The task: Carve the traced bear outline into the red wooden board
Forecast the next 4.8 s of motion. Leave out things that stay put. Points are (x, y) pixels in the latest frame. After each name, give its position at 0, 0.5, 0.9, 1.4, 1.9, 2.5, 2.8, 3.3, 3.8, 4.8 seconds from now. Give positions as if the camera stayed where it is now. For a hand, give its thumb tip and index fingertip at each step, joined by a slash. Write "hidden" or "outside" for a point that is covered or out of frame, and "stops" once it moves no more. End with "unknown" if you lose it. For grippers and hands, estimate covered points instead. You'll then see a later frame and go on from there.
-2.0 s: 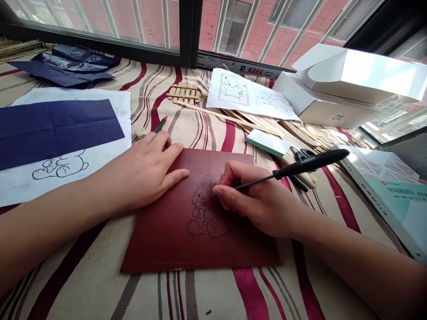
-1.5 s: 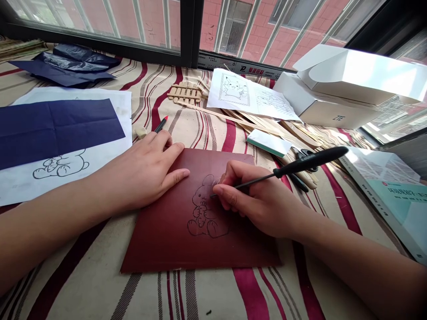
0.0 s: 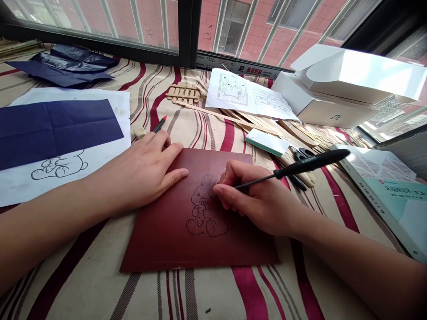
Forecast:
black-handled carving tool: (280, 173) (280, 173) (280, 174) (280, 173) (300, 154) (286, 169) (284, 169) (275, 170) stops
left hand: (186, 168)/(179, 156) (186, 168)/(177, 157) (186, 167)/(178, 156) (187, 168)/(179, 157) (194, 214)/(213, 201) (177, 156)/(182, 140) (174, 140)/(165, 147) (180, 153)/(177, 148) (182, 156)/(177, 152) (182, 158)/(177, 153)
right hand: (211, 189)/(229, 198) (210, 189)/(229, 197) (211, 188)/(228, 199) (212, 187)/(229, 199) (232, 150)/(248, 167) (215, 183)/(232, 192) (214, 182)/(229, 190) (211, 188)/(225, 196) stops

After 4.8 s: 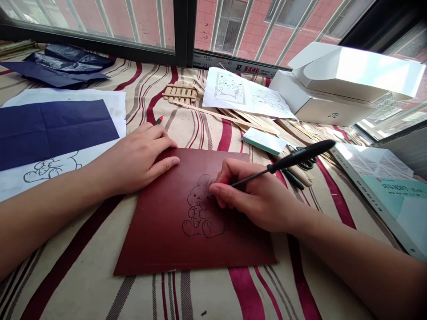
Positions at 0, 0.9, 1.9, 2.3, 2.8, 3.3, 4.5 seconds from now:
black-handled carving tool: (272, 168) (274, 170) (276, 174) (275, 174) (275, 173) (283, 174) (259, 157)
right hand: (208, 188)/(223, 197) (209, 188)/(224, 196) (208, 190)/(224, 200) (208, 190)/(224, 199) (208, 190)/(224, 198) (208, 185)/(220, 186) (192, 189)/(214, 188)

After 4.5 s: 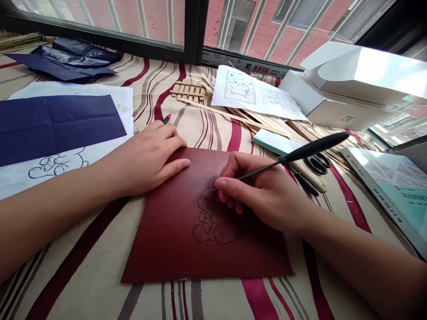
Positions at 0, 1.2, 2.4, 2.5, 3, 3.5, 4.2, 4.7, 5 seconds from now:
black-handled carving tool: (282, 160) (277, 167) (286, 179) (286, 178) (285, 180) (286, 178) stops
right hand: (205, 192)/(228, 191) (206, 191)/(223, 195) (209, 192)/(223, 201) (209, 193)/(223, 201) (209, 194)/(224, 203) (209, 192)/(223, 202) (210, 190)/(223, 200) (209, 189)/(225, 199) (209, 192)/(223, 202)

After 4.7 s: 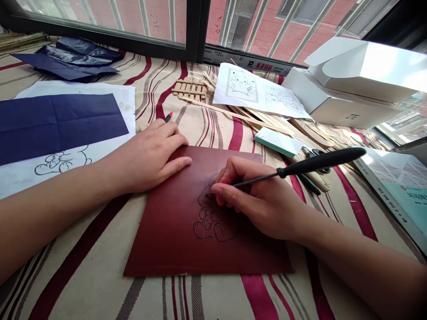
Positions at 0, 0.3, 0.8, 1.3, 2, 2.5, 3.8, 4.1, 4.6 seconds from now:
black-handled carving tool: (285, 172) (285, 175) (281, 168) (283, 174) (286, 177) (284, 175) (287, 180) stops

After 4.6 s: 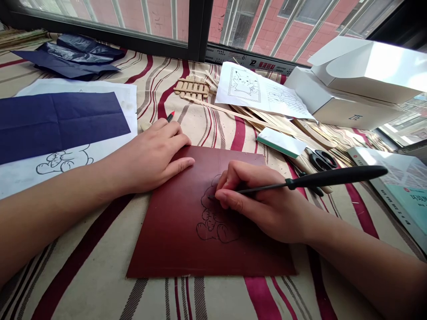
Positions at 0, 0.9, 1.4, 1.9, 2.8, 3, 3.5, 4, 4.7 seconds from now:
black-handled carving tool: (295, 183) (298, 173) (294, 181) (294, 180) (297, 182) (297, 182) (295, 182) (296, 181) (295, 179)

